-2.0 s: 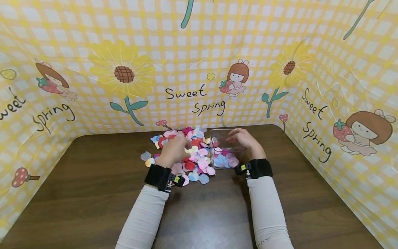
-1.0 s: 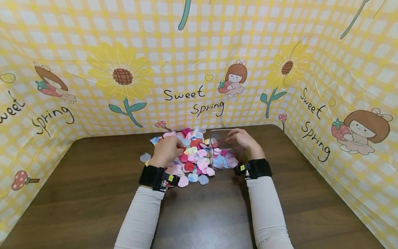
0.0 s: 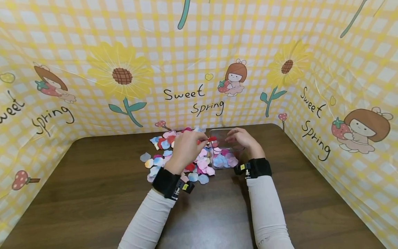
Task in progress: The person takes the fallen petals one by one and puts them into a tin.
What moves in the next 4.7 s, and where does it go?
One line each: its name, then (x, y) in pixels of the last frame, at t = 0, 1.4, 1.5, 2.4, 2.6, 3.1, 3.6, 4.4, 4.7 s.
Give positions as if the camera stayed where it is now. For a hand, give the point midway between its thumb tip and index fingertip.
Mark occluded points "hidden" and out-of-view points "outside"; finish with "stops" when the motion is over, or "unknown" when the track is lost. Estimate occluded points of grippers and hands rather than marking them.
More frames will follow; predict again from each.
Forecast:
red petal: (212, 139) (219, 163) stops
light pink petal: hidden (194, 158) (194, 156) (203, 136) (217, 141) hidden hidden hidden hidden
hot pink petal: hidden hidden hidden hidden hidden (184, 159) (184, 159) (180, 150) (185, 141)
left hand: (202, 141) (186, 154) (185, 152) (195, 138) (208, 142) (188, 141) (179, 158) (176, 152) (180, 143)

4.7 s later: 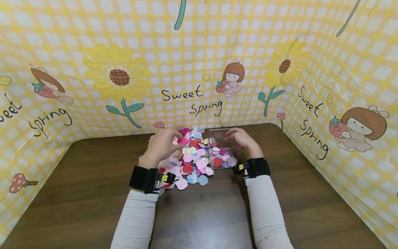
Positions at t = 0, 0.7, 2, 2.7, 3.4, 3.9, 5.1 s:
hot pink petal: (183, 142) (218, 158) stops
pale pink petal: (187, 158) hidden (187, 158) (211, 138) hidden hidden hidden
pale lilac petal: hidden hidden hidden hidden hidden (195, 156) (215, 140)
left hand: (179, 144) (204, 143) (180, 156) (202, 136) (191, 144) (188, 156) (205, 141)

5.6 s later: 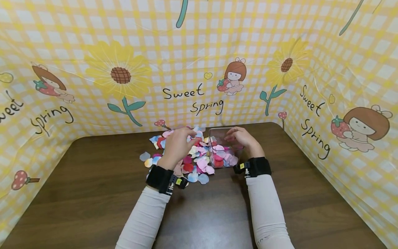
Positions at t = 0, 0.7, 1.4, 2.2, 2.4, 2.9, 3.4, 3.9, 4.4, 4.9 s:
thin pink petal: hidden (200, 152) (197, 130) hidden hidden hidden hidden hidden hidden hidden
pale pink petal: hidden hidden hidden hidden hidden hidden (166, 153) (180, 131) (219, 143) hidden
left hand: (192, 137) (193, 150) (188, 130) (202, 137) (189, 136) (168, 157) (159, 155) (175, 133) (210, 144) (185, 135)

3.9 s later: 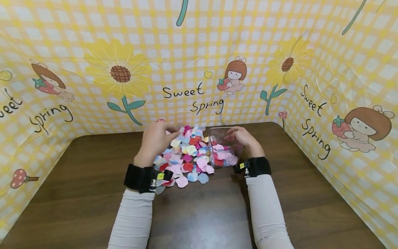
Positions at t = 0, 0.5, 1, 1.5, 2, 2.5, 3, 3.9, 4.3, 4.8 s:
pale pink petal: (180, 130) (219, 142) hidden hidden hidden hidden hidden hidden hidden hidden
pink petal: hidden hidden hidden hidden (168, 155) (176, 134) (211, 132) hidden hidden hidden
left hand: (175, 132) (209, 143) (185, 134) (160, 150) (160, 152) (168, 132) (201, 131) (179, 143) (157, 163) (158, 164)

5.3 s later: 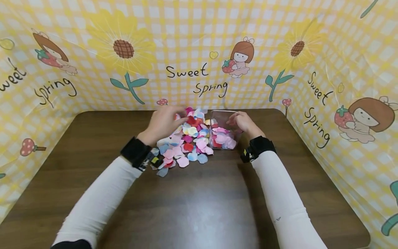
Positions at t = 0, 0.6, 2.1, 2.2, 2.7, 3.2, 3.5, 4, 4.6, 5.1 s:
light blue petal: hidden hidden (172, 129) (172, 127) (183, 124) (221, 123) hidden hidden hidden hidden
grey-blue petal: (162, 172) (162, 172) (162, 172) (162, 172) (162, 172) (162, 172) (162, 172) (165, 173) (192, 132) (223, 126)
left hand: (182, 120) (194, 124) (166, 133) (166, 131) (179, 123) (214, 119) (189, 122) (156, 168) (184, 136) (210, 123)

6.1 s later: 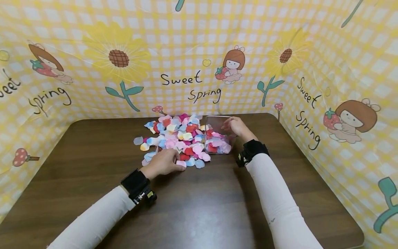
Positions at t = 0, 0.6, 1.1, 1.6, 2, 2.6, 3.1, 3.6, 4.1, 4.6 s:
round light pink petal: (181, 165) (193, 143) (214, 127) hidden hidden hidden hidden hidden hidden hidden
dark red petal: (185, 157) (185, 157) (185, 157) (185, 157) (186, 158) (193, 132) hidden hidden hidden hidden
bright red petal: (188, 151) (188, 151) (188, 151) (188, 151) (188, 151) (188, 151) (188, 151) (188, 151) (190, 149) (191, 132)
left hand: (176, 165) (184, 142) (204, 126) (176, 150) (178, 157) (185, 136) (205, 129) (178, 147) (181, 151) (181, 134)

